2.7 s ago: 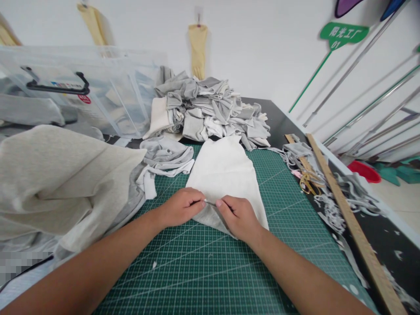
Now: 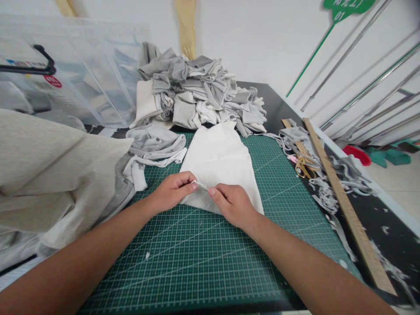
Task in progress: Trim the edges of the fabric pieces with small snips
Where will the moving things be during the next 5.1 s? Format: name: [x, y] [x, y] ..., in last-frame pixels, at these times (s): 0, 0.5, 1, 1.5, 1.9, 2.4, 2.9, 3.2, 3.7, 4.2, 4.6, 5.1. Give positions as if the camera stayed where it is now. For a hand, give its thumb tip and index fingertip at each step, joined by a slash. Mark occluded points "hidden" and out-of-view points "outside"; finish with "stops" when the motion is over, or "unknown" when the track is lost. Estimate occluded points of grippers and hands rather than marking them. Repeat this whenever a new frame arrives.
left hand: [198, 184]/[194, 189] [200, 196]/[201, 195] [199, 194]/[199, 197] [198, 189]/[198, 194] [200, 191]/[197, 196] [200, 191]/[198, 195] [200, 190]/[199, 195] [200, 192]/[200, 196] [201, 194]/[200, 199] stops

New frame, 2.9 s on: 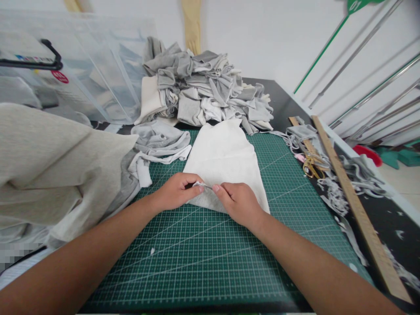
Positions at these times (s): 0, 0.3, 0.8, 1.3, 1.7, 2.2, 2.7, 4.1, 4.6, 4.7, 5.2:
right hand: [214, 186]/[224, 202] [213, 188]/[223, 202] [211, 189]/[222, 203] [211, 190]/[223, 204] [210, 191]/[222, 204] [211, 191]/[221, 203] [211, 191]/[221, 203] [212, 189]/[219, 201] [211, 191]/[216, 200] [211, 192]/[216, 200] [212, 189]/[220, 200]

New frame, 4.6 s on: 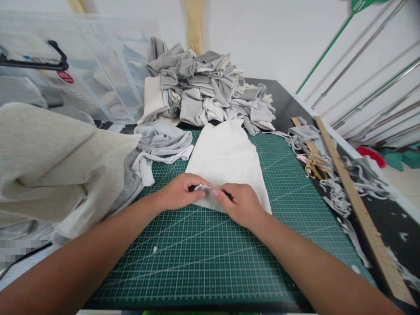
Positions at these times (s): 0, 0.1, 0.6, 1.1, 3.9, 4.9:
small thread snips: [216, 190] [218, 191] [216, 188] [216, 189] hidden [264, 159]
white and gray fabric piece: [227, 165] [227, 165] [227, 165] [226, 165] [26, 155] [26, 155]
left hand: [207, 193]/[212, 191] [208, 193]/[212, 192] [206, 188]/[208, 191] [207, 189]/[209, 192] [173, 124]/[170, 89] unknown
right hand: [214, 191]/[218, 200] [213, 192]/[218, 200] [215, 189]/[222, 200] [213, 190]/[221, 200] [247, 160]/[243, 172] [257, 156]/[255, 165]

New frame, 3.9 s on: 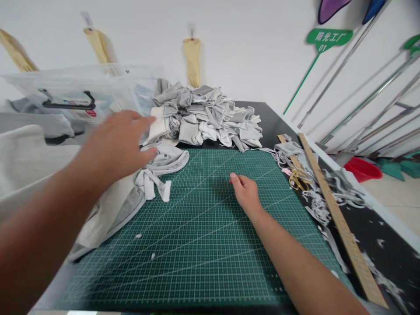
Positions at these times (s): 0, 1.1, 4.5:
wide white and gray fabric piece: [190, 131] hidden [205, 202]
right hand: [232, 174]/[230, 185] [239, 171]/[240, 179] [236, 179]/[241, 178]

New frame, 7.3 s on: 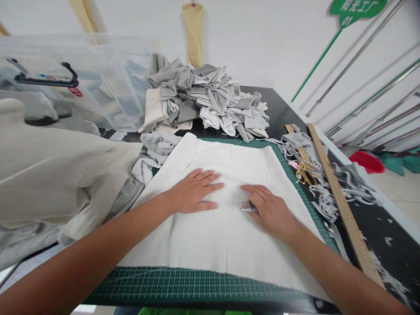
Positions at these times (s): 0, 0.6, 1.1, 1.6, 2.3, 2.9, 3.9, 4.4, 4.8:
small thread snips: [250, 208] [244, 177] [245, 189] [242, 167] [227, 182] [229, 204] [226, 209] stops
wide white and gray fabric piece: [224, 206] [224, 176] [220, 174] [220, 169] [219, 170] [213, 172] stops
left hand: [216, 207]/[224, 186] [215, 176]/[215, 158] [206, 197]/[211, 177] [215, 182]/[217, 175] [221, 198]/[226, 191] [212, 211]/[221, 194] [208, 213]/[215, 212] stops
right hand: [248, 205]/[248, 206] [235, 176]/[238, 176] [245, 191]/[245, 189] [235, 169]/[239, 167] [227, 183]/[230, 191] [223, 203]/[231, 210] [221, 208]/[230, 214] stops

